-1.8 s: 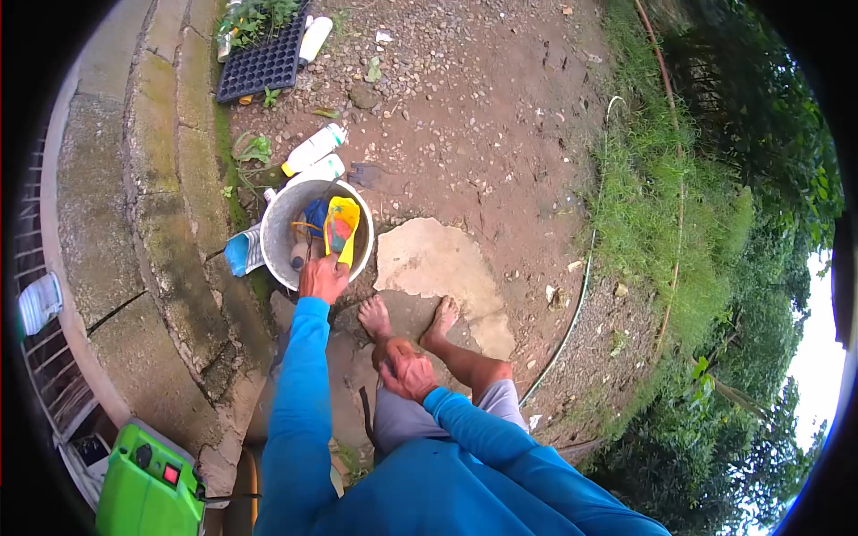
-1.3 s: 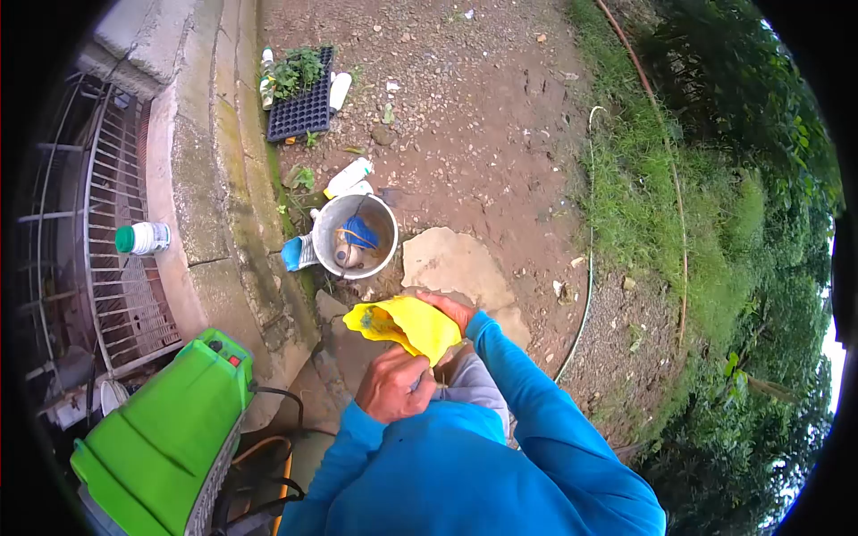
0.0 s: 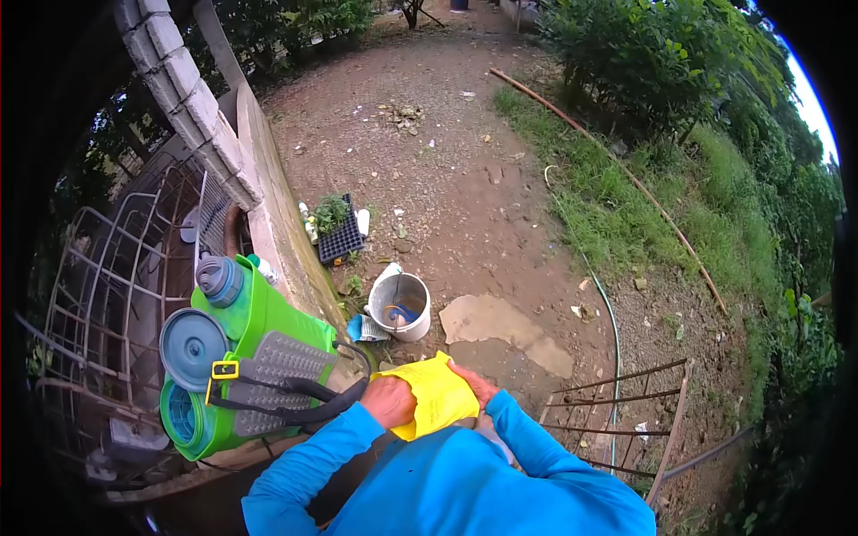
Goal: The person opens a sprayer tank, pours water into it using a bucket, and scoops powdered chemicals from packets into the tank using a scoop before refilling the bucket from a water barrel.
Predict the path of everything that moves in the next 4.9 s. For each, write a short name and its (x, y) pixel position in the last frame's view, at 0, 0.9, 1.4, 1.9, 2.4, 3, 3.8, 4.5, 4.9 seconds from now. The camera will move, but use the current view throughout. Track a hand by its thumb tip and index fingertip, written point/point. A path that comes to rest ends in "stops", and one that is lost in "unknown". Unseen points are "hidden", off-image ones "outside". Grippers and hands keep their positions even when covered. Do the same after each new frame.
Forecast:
yellow powder packet: (429, 395) (432, 416) (431, 420) (428, 418) (418, 428) (399, 441) (338, 454) (349, 456) (344, 447)
small blue scoop: hidden hidden hidden hidden hidden hidden (276, 492) (166, 416) (206, 457)
left hand: (418, 403)/(419, 395) (409, 435)/(410, 426) (406, 443)/(414, 423) (403, 442)/(403, 426) (377, 430)/(386, 422) (388, 454)/(389, 438) (267, 515)/(269, 505) (186, 442)/(171, 427) (203, 483)/(203, 473)
right hand: (450, 363)/(430, 376) (453, 384)/(436, 399) (448, 388)/(433, 403) (449, 385)/(432, 398) (431, 395)/(419, 408) (402, 410)/(399, 424) (337, 418)/(330, 436) (350, 418)/(345, 437) (346, 407)/(336, 424)

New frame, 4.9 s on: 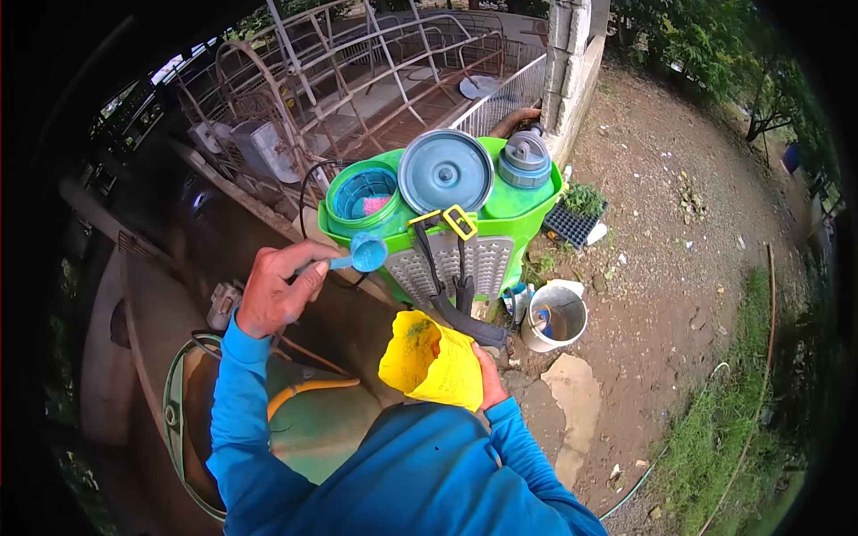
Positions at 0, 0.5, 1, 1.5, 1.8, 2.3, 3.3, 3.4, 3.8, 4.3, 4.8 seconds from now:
yellow powder packet: (432, 362) (443, 383) (451, 393) (449, 393) (444, 387) (423, 373) (439, 360) (443, 359) (444, 380) (456, 384) (463, 392)
small blue scoop: (359, 256) hidden hidden hidden (418, 379) (338, 288) (357, 256) (385, 312) hidden hidden hidden
left hand: (325, 267)/(336, 261) (419, 397)/(412, 393) (435, 406)/(441, 398) (428, 381)/(442, 379) (400, 374)/(408, 380) (303, 289)/(317, 287) (309, 250)/(327, 248) (345, 310)/(360, 310) (413, 387)/(422, 372) (444, 386)/(449, 376) (447, 384)/(455, 381)
right hand: (475, 344)/(449, 343) (483, 357)/(459, 356) (489, 373)/(466, 374) (487, 377)/(467, 377) (480, 367)/(456, 369) (461, 353)/(436, 354) (479, 345)/(454, 340) (482, 343)/(456, 337) (477, 356)/(454, 356) (495, 372)/(472, 371) (500, 376)/(478, 375)

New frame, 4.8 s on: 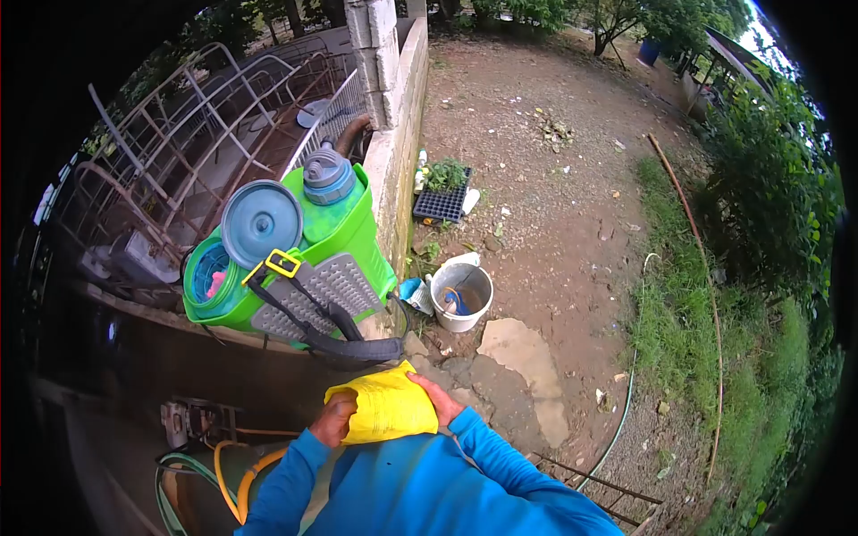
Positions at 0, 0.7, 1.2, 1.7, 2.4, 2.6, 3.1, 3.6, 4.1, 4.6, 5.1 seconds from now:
yellow powder packet: (386, 406) (369, 404) (373, 406) (394, 399) (452, 404) (467, 393) (493, 356) (496, 359) (494, 327) (473, 307) (470, 302)
small blue scoop: hidden (234, 372) (191, 282) (182, 290) (446, 384) (471, 357) (496, 304) (513, 266) (502, 267) (465, 269) (444, 270)
left hand: (355, 407)/(363, 401) (206, 385)/(218, 377) (197, 316)/(190, 290) (171, 318)/(171, 295) (416, 386)/(415, 389) (444, 352)/(443, 355) (485, 296)/(487, 300) (500, 264)/(501, 277) (490, 271)/(493, 279) (459, 274)/(462, 278) (440, 277)/(444, 283)
right hand: (410, 376)/(392, 384) (379, 372)/(356, 384) (390, 376)/(367, 385) (428, 377)/(402, 381) (490, 387)/(466, 385) (503, 367)/(481, 362) (523, 311)/(505, 314) (514, 307)/(501, 317) (519, 318)/(509, 334) (464, 339)/(467, 336) (462, 332)/(466, 336)

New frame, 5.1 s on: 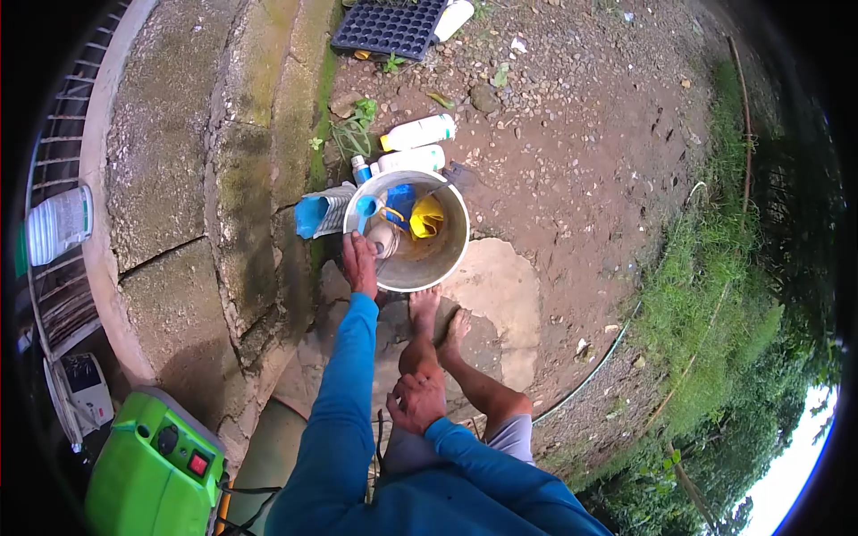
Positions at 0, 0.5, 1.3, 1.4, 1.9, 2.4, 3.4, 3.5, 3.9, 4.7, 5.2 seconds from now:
small blue scoop: (365, 209) (311, 219) hidden hidden hidden hidden outside outside hidden hidden hidden
white striped packet with blue lining: (323, 213) (323, 213) (323, 206) (322, 208) (317, 249) (352, 424) outside outside outside outside outside
left hand: (354, 233)/(364, 240) (307, 227)/(314, 229) (312, 215)/(318, 218) (314, 215)/(321, 220) (314, 270)/(321, 276) (343, 455)/(357, 460) outside outside outside outside outside
right hand: (391, 397)/(398, 397) (398, 393)/(406, 393) (419, 387)/(427, 383) (420, 384)/(428, 380) (399, 395)/(409, 395) (423, 383)/(420, 372) outside/(375, 534) outside/(346, 533) outside/(266, 524) outside outside

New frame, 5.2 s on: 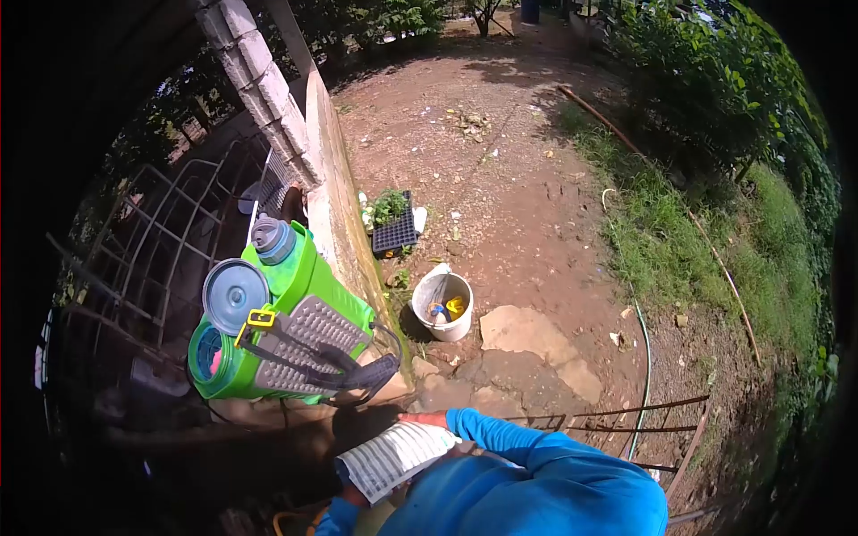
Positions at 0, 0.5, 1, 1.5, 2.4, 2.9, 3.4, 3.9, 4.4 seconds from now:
small blue scoop: hidden hidden hidden (277, 475) (192, 363) (209, 418) hidden hidden hidden
white striped packet with blue lining: (395, 456) (389, 466) (361, 464) (347, 453) (339, 442) (329, 436) (354, 465) (381, 473) (385, 477)
left hand: (372, 453)/(381, 444) (359, 470)/(369, 459) (308, 494)/(317, 473) (261, 491)/(269, 485) (204, 399)/(192, 379) (207, 448)/(209, 430) (322, 471)/(329, 458) (343, 473)/(353, 464) (345, 479)/(358, 471)
right hand: (399, 417)/(393, 435) (395, 433)/(380, 424) (357, 423)/(363, 442) (350, 418)/(346, 435) (353, 412)/(343, 431) (347, 401)/(336, 418) (369, 419)/(359, 426) (422, 452)/(389, 431) (418, 453)/(393, 438)

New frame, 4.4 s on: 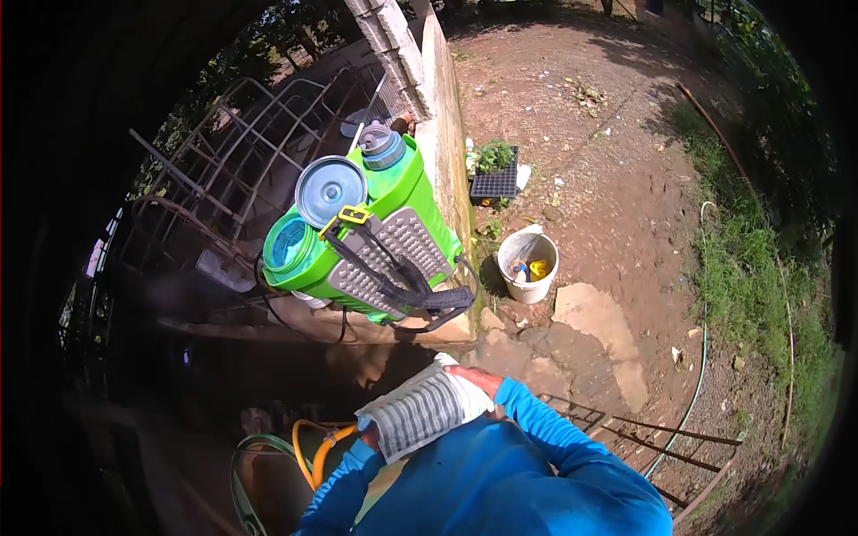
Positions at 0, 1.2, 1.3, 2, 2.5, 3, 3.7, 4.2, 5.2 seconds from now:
small blue scoop: hidden (300, 357) (316, 364) hidden hidden hidden (256, 299) (271, 245) (384, 366)
white striped packet with blue lining: (424, 409) (394, 380) (394, 379) (422, 393) (428, 390) (425, 380) (403, 366) (409, 370) (454, 381)
left hand: (383, 402)/(398, 398) (275, 376)/(290, 365) (288, 380)/(302, 371) (397, 367)/(407, 362) (404, 360)/(414, 357) (364, 392)/(376, 388) (233, 319)/(246, 307) (267, 278)/(267, 252) (354, 375)/(366, 364)
right hand: (465, 394)/(447, 372) (428, 344)/(416, 356) (427, 343)/(415, 355) (457, 383)/(445, 362) (470, 382)/(454, 359) (449, 359)/(439, 358) (435, 342)/(422, 355) (442, 349)/(427, 361) (471, 335)/(449, 348)

